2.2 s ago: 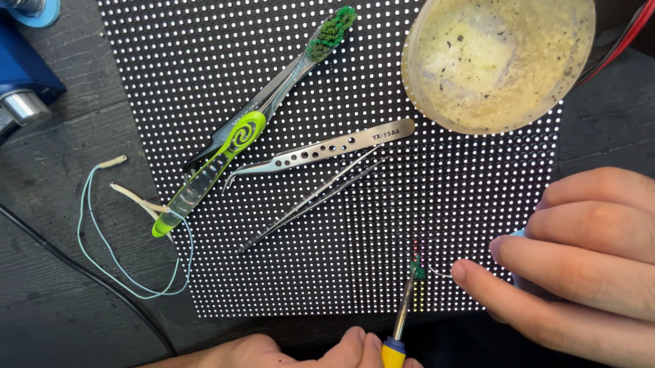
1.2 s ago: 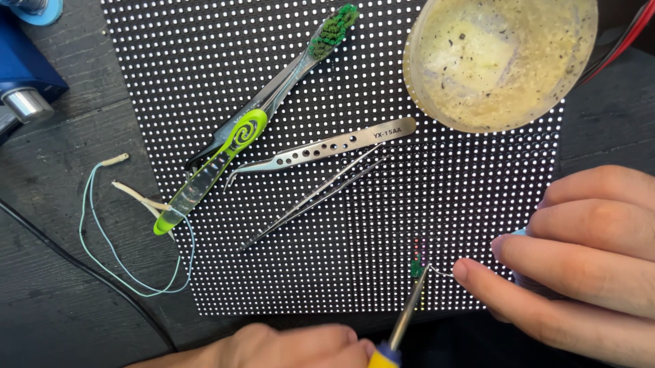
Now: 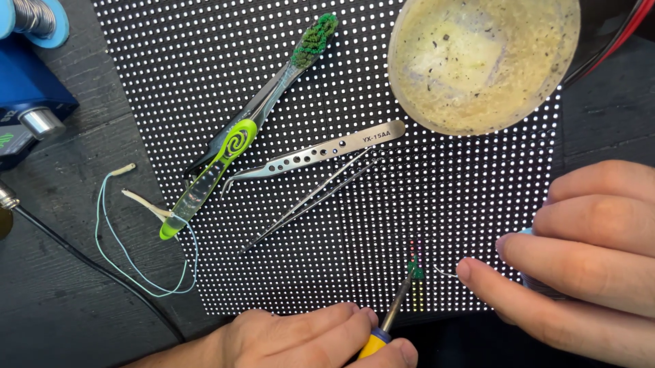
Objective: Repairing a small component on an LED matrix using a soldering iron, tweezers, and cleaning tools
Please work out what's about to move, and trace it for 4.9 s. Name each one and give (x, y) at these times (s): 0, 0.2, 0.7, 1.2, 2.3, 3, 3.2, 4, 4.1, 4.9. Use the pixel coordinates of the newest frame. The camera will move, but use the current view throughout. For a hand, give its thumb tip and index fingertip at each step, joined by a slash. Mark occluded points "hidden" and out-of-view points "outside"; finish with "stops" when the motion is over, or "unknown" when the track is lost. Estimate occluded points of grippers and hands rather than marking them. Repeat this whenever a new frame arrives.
blue and yellow soldering iron: (375, 344) (374, 345) (374, 345) (378, 348) hidden outside outside outside (272, 367) (304, 344)
solder wire on small light blue spool: (450, 274) (450, 274) (448, 275) (451, 274) outside outside outside (506, 326) (508, 322) (531, 316)
right hand: (497, 256)/(469, 269) (498, 255)/(467, 267) (496, 256)/(465, 268) (500, 253)/(470, 268) outside outside outside (539, 353)/(540, 319) (538, 347)/(547, 317) (564, 332)/(567, 303)

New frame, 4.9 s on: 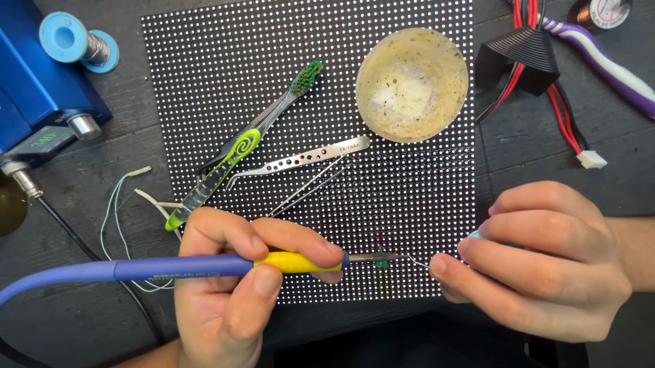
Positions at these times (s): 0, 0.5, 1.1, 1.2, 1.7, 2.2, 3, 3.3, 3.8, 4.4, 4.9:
blue and yellow soldering iron: (287, 263) (286, 264) (345, 328) (344, 326) (342, 323) (341, 318) stops
solder wire on small light blue spool: (424, 266) (427, 266) (427, 243) (424, 243) (420, 243) stops
left hand: (269, 268)/(249, 255) (271, 269)/(251, 257) (334, 343)/(357, 338) (338, 333)/(358, 335) (339, 318)/(349, 322) (337, 311)/(351, 317) stops
right hand: (440, 272)/(443, 257) (445, 275)/(447, 261) (444, 256)/(439, 241) (441, 257)/(436, 240) (443, 257)/(435, 239) (443, 256)/(434, 242) stops

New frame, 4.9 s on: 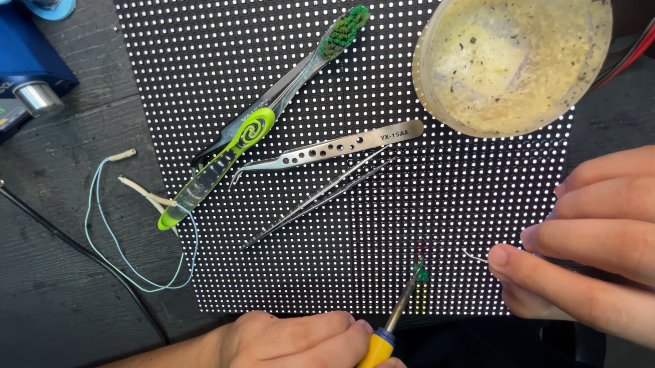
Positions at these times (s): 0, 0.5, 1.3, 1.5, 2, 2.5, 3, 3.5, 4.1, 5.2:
left hand: (368, 340)/(385, 346) (376, 342)/(393, 352) (376, 343)/(393, 356) (381, 338)/(391, 350) (381, 337)/(387, 345) (380, 344)/(394, 361) (386, 344)/(399, 363) (382, 342)/(398, 362) (386, 344)/(395, 361) (374, 346)/(389, 360)

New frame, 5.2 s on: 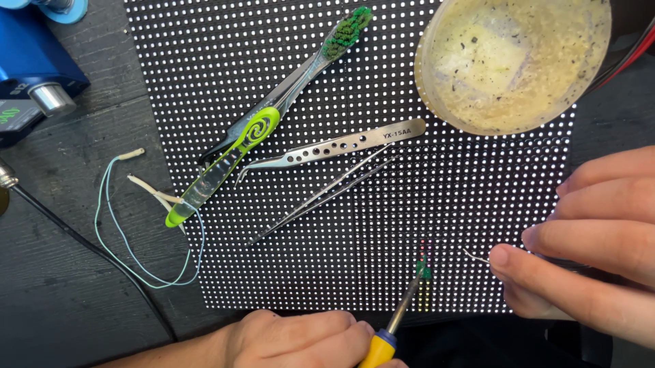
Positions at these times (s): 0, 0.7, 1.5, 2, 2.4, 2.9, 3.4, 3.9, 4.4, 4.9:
blue and yellow soldering iron: (380, 350) (366, 355) (371, 349) stops
solder wire on small light blue spool: (482, 260) (418, 285) (424, 281) (425, 281) (421, 279) (421, 279) (428, 279) stops
left hand: (376, 339)/(391, 352) (375, 350)/(383, 361) (386, 343)/(377, 351) (381, 345)/(366, 343) (377, 340)/(386, 349) (387, 339)/(384, 348) (385, 340)/(385, 348) (388, 341)/(386, 348) (384, 346)/(383, 350) (387, 341)/(389, 350)
right hand: (518, 281)/(500, 260) (451, 311)/(432, 278) (448, 298)/(436, 276) (448, 297)/(437, 275) (448, 297)/(432, 271) (448, 297)/(434, 273) (454, 302)/(442, 276) stops

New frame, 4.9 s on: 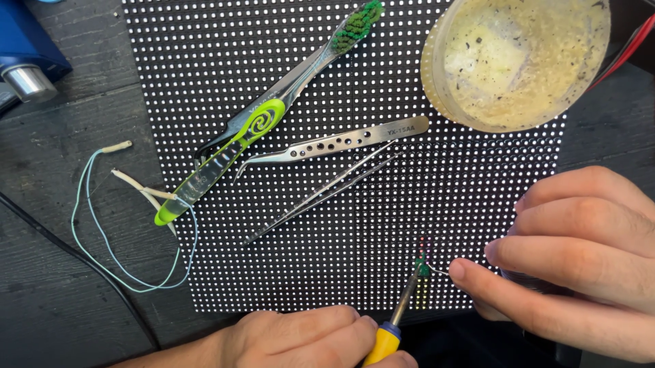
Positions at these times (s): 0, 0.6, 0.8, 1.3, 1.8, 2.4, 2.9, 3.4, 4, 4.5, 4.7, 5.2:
blue and yellow soldering iron: (384, 343) (383, 344) (384, 343) (382, 345) (382, 345) (384, 347) (383, 345) (386, 350) (393, 359) (401, 353) stops
solder wire on small light blue spool: (442, 272) (442, 272) (440, 272) (434, 272) (435, 273) (442, 272) (442, 272) (448, 273) (468, 277) (474, 278) stops
left hand: (395, 336)/(399, 344) (397, 339)/(396, 345) (400, 338)/(396, 343) (394, 339)/(402, 348) (392, 338)/(400, 350) (383, 341)/(400, 351) (391, 341)/(400, 350) (324, 363)/(360, 347) outside/(380, 343) (350, 365)/(391, 341) (354, 363)/(393, 343) (361, 357)/(404, 347)
right hand: (469, 292)/(455, 266) (468, 291)/(455, 266) (467, 289)/(450, 267) (458, 284)/(445, 267) (460, 287)/(449, 267) (466, 293)/(458, 270) (466, 294)/(457, 270) (476, 298)/(463, 269) (499, 305)/(483, 270) (501, 304)/(486, 272) (502, 304)/(486, 271) (506, 307)/(488, 271)

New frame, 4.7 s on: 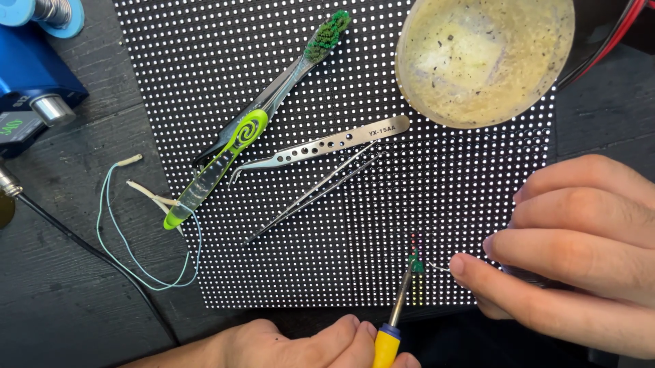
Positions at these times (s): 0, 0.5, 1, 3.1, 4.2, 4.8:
blue and yellow soldering iron: (386, 347) (386, 349) (388, 349) (388, 353) outside hidden
solder wire on small light blue spool: (442, 268) (443, 270) (443, 270) (444, 273) (451, 306) outside
left hand: (338, 355)/(377, 337) (346, 350)/(387, 341) (352, 348)/(388, 341) (361, 353)/(392, 339) outside unknown
right hand: (470, 295)/(455, 261) (474, 297)/(458, 261) (471, 296)/(458, 263) (468, 297)/(455, 266) (465, 318)/(462, 292) outside

